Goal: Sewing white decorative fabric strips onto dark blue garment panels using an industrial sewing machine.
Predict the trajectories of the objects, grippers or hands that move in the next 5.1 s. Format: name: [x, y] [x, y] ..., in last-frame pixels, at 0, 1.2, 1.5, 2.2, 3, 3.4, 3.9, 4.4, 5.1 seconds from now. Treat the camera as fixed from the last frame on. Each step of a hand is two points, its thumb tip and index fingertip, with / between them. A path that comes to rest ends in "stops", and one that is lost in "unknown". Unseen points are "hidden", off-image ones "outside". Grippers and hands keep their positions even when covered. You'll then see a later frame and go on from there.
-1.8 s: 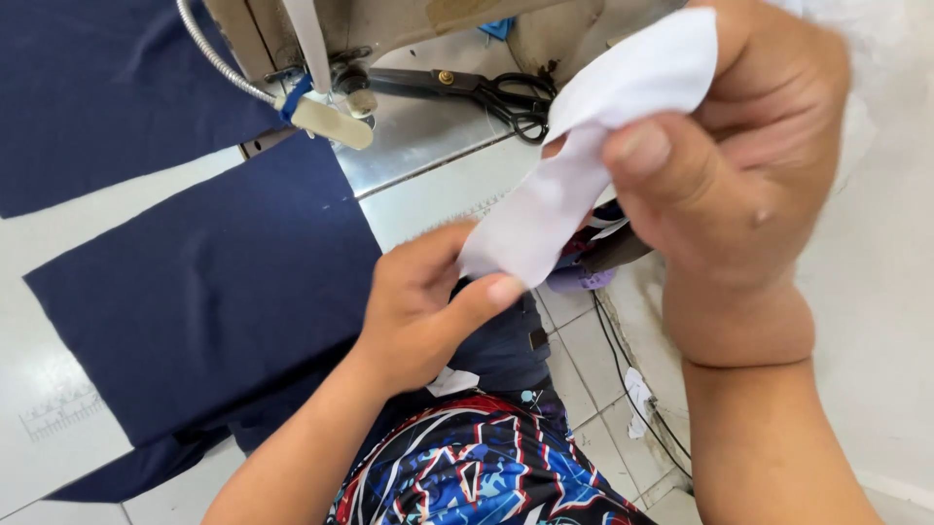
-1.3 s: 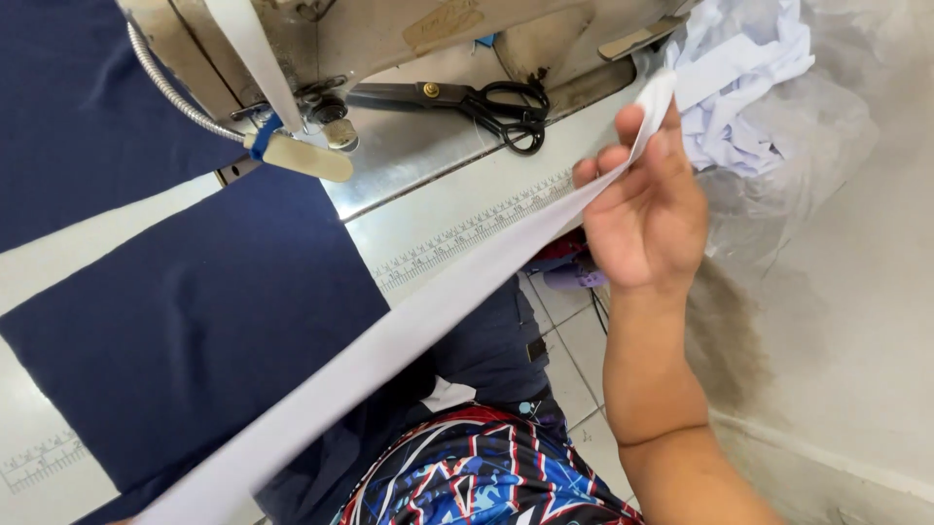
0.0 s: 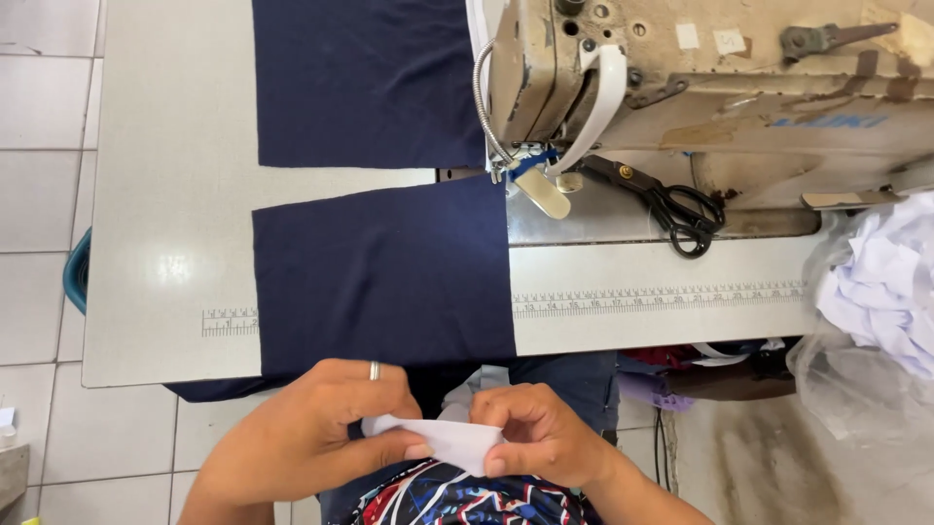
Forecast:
white fabric strip: [455, 440] [488, 330] [490, 308] [494, 290] [495, 280] [496, 275] [502, 282] [503, 277] [505, 272]
dark blue garment panel: [382, 280] [382, 280] [382, 280] [382, 280] [382, 280] [352, 291] [353, 280] [356, 273] [362, 266]
left hand: [427, 443]/[416, 441] [414, 293]/[415, 288] [428, 260]/[418, 259] [473, 206]/[468, 222] [476, 207]/[478, 210] [496, 282]/[487, 232] [498, 269]/[489, 218] [506, 262]/[489, 207] [504, 246]/[494, 194]
right hand: [483, 460]/[489, 456] [539, 366]/[538, 370] [532, 348]/[539, 357] [503, 325]/[498, 320] [495, 329]/[492, 312] [511, 284]/[506, 273] [527, 208]/[503, 191] [538, 212]/[501, 187] [527, 292]/[527, 282]

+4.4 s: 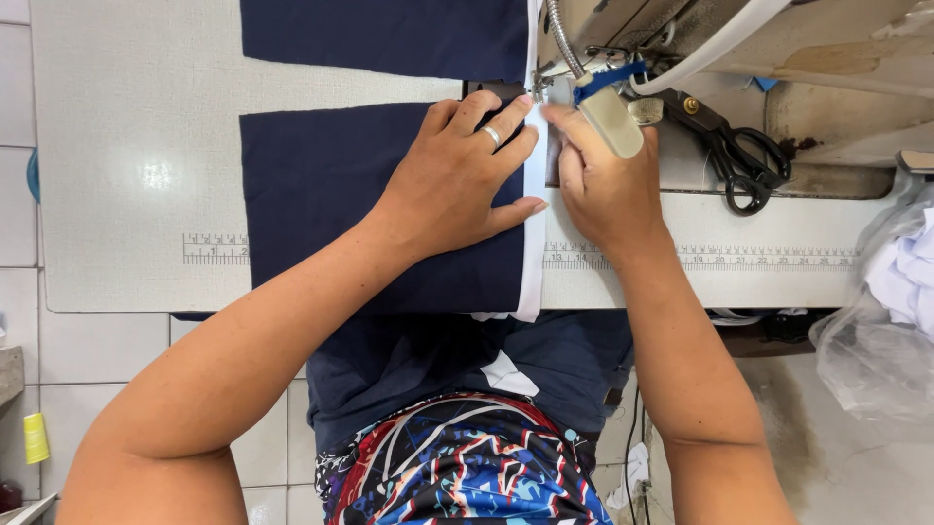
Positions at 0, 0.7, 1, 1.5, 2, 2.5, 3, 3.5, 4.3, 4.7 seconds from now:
white fabric strip: [534, 222] [538, 215] [543, 222] [539, 240] [541, 236] [546, 227] [546, 210] [543, 196] [537, 182] [536, 193]
dark blue garment panel: [365, 204] [372, 196] [401, 205] [401, 205] [401, 205] [398, 204] [394, 199] [392, 175] [376, 162] [406, 191]
left hand: [540, 204]/[529, 134] [540, 184]/[535, 119] [542, 252]/[534, 200] [531, 343]/[524, 338] [539, 343]/[522, 336] [513, 295]/[531, 215] [517, 296]/[537, 265] [519, 261]/[535, 224] [512, 202]/[530, 166] [449, 243]/[434, 149]
right hand: [585, 146]/[545, 110] [567, 243]/[567, 231] [525, 336]/[535, 318] [509, 394]/[541, 409] [551, 317]/[541, 308] [549, 313]/[540, 314] [549, 311]/[540, 311] [554, 265]/[542, 271] [547, 218]/[538, 223] [409, 435]/[373, 404]

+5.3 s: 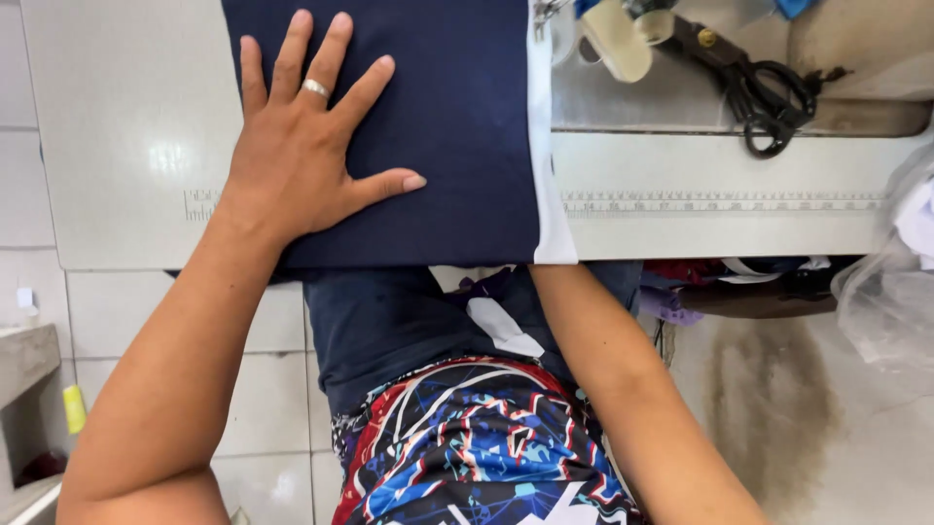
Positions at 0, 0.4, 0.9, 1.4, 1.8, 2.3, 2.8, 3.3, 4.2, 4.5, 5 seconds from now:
white fabric strip: [541, 146] [547, 146] [550, 155] [547, 180] [554, 164] [555, 148] [552, 141] [551, 140] [551, 150] [549, 152] [566, 192]
dark blue garment panel: [394, 139] [399, 139] [399, 139] [399, 139] [399, 139] [400, 137] [398, 132] [393, 125] [448, 141] [421, 148] [428, 144]
left hand: [422, 184]/[390, 64] [417, 181]/[394, 52] [537, 310]/[524, 271] [530, 292]/[517, 291] [537, 288]/[532, 280] [528, 248]/[549, 167] [529, 246]/[546, 214] [530, 207]/[545, 164] [489, 165]/[481, 95] [449, 207]/[394, 89] [504, 271]/[489, 243]
right hand: [399, 291]/[387, 247] [440, 355]/[424, 330] [536, 308]/[535, 301] [527, 363]/[534, 364] [551, 264]/[542, 266] [555, 263]/[553, 263] [556, 257]/[552, 259] [562, 198]/[553, 204] [574, 182]/[552, 173] [543, 305]/[552, 308] [535, 386]/[545, 391]

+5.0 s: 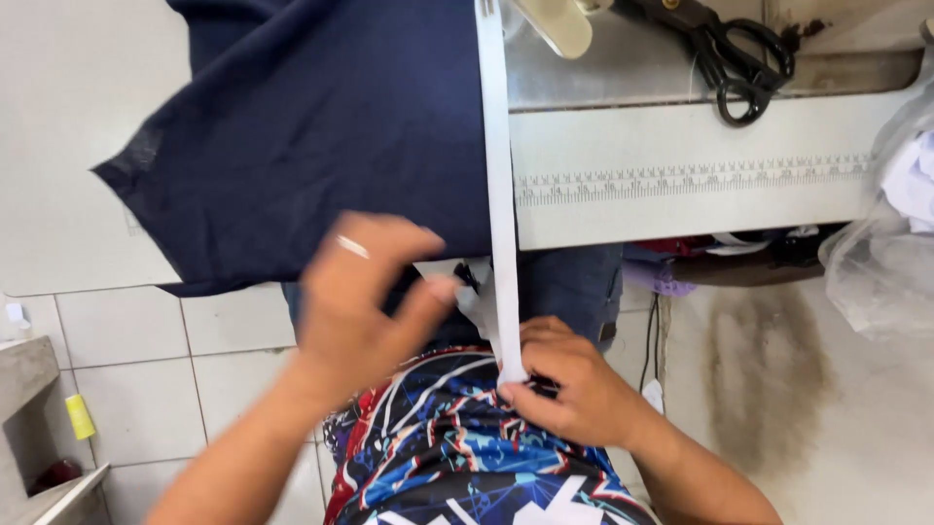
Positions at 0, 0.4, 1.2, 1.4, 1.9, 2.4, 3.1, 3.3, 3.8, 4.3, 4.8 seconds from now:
white fabric strip: [501, 182] [490, 190] [490, 159] [494, 150] [490, 141] [493, 139] [493, 146] [498, 155] [494, 188] [496, 186] [496, 161]
dark blue garment panel: [328, 139] [328, 139] [303, 168] [313, 160] [308, 149] [301, 140] [285, 125] [323, 154] stops
left hand: [440, 273]/[425, 244] [489, 299]/[479, 304] [476, 227]/[471, 169] [479, 247]/[486, 157] [482, 246]/[494, 212] [478, 204]/[488, 156] [466, 146]/[477, 98] [467, 209]/[484, 146] [493, 306]/[486, 290] [501, 310]/[491, 303] [479, 257]/[492, 173]
right hand: [498, 384]/[510, 388] [491, 392]/[509, 377] [507, 266]/[506, 267] [507, 263]/[506, 263] [507, 260]/[506, 262] [510, 193]/[503, 203] [514, 278]/[522, 274] [488, 290]/[503, 284] [477, 365]/[496, 371] [509, 272]/[503, 280] [507, 275]/[503, 277]

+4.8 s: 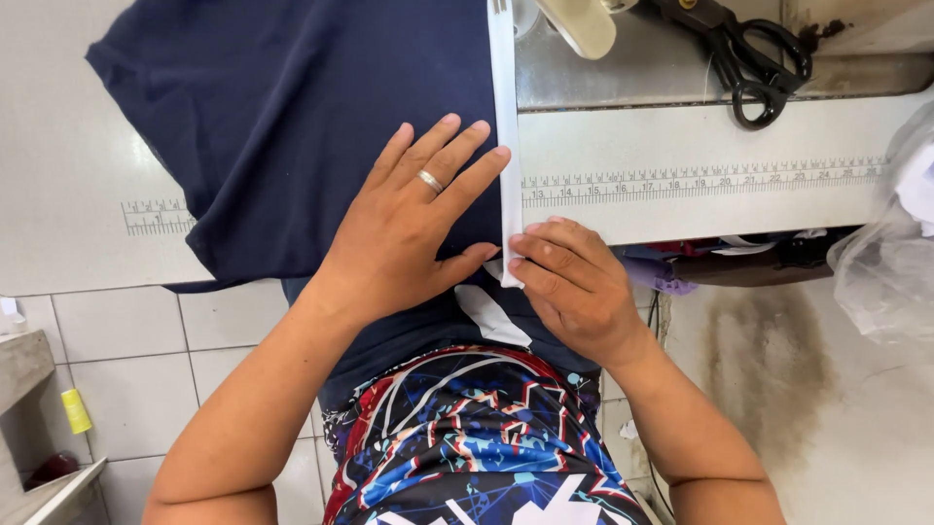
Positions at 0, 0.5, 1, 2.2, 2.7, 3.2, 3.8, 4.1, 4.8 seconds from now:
white fabric strip: [509, 146] [506, 136] [506, 128] [492, 126] [510, 157] [514, 181] [513, 155] [512, 153] [505, 142]
dark blue garment panel: [328, 131] [321, 121] [322, 114] [303, 132] [354, 138] [354, 138] [347, 138] [347, 136] [328, 121]
left hand: [486, 246]/[504, 158] [494, 251]/[508, 209] [494, 221]/[507, 156] [472, 189]/[481, 116] [505, 311]/[493, 283] [523, 306]/[507, 310] [490, 242]/[509, 163] [492, 244]/[519, 203] [482, 191]/[502, 137]
right hand: [516, 265]/[512, 268] [521, 261]/[512, 270] [528, 201]/[512, 212] [518, 272]/[519, 272] [483, 321]/[490, 319] [541, 281]/[534, 264] [527, 275]/[520, 274] [527, 273]/[520, 272] [525, 193]/[510, 202]

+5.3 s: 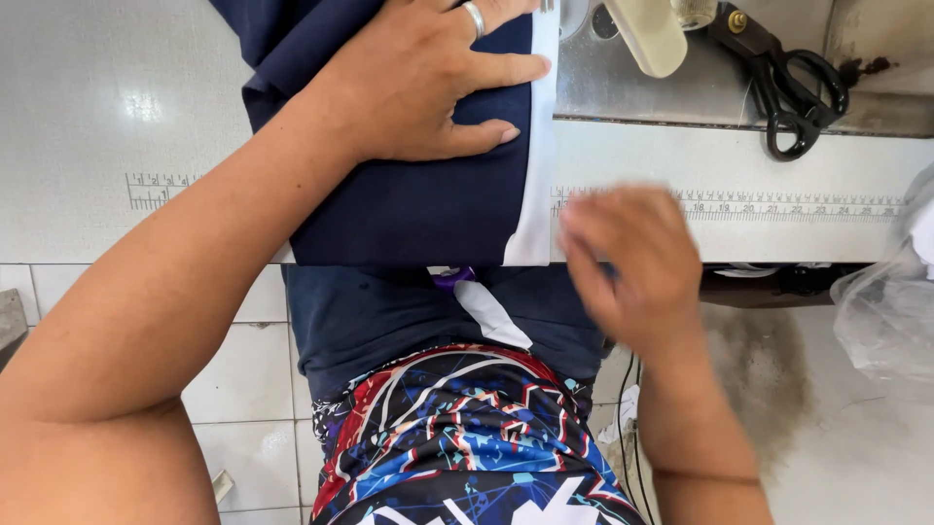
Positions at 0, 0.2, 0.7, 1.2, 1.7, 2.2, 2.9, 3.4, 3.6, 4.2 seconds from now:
white fabric strip: [541, 139] [546, 139] [548, 175] [535, 189] [549, 184] [549, 161] [547, 150] [547, 143] [546, 141] [546, 149]
dark blue garment panel: [401, 175] [411, 175] [410, 135] [410, 135] [410, 135] [396, 126] [387, 119] [383, 94] [384, 88] [429, 165]
left hand: [511, 128]/[542, 75] [511, 122]/[540, 65] [513, 322]/[512, 281] [512, 304]/[506, 292] [540, 312]/[532, 299] [510, 238]/[534, 163] [517, 241]/[543, 192] [521, 193]/[546, 133] [523, 172]/[545, 109] [514, 143]/[541, 72]
right hand: [559, 232]/[559, 222] [519, 295]/[525, 292] [497, 339]/[517, 345] [485, 382]/[514, 391] [549, 277]/[542, 285] [543, 282]/[540, 282] [547, 258]/[542, 264] [556, 192]/[548, 202] [557, 175]/[546, 184] [509, 297]/[529, 298]

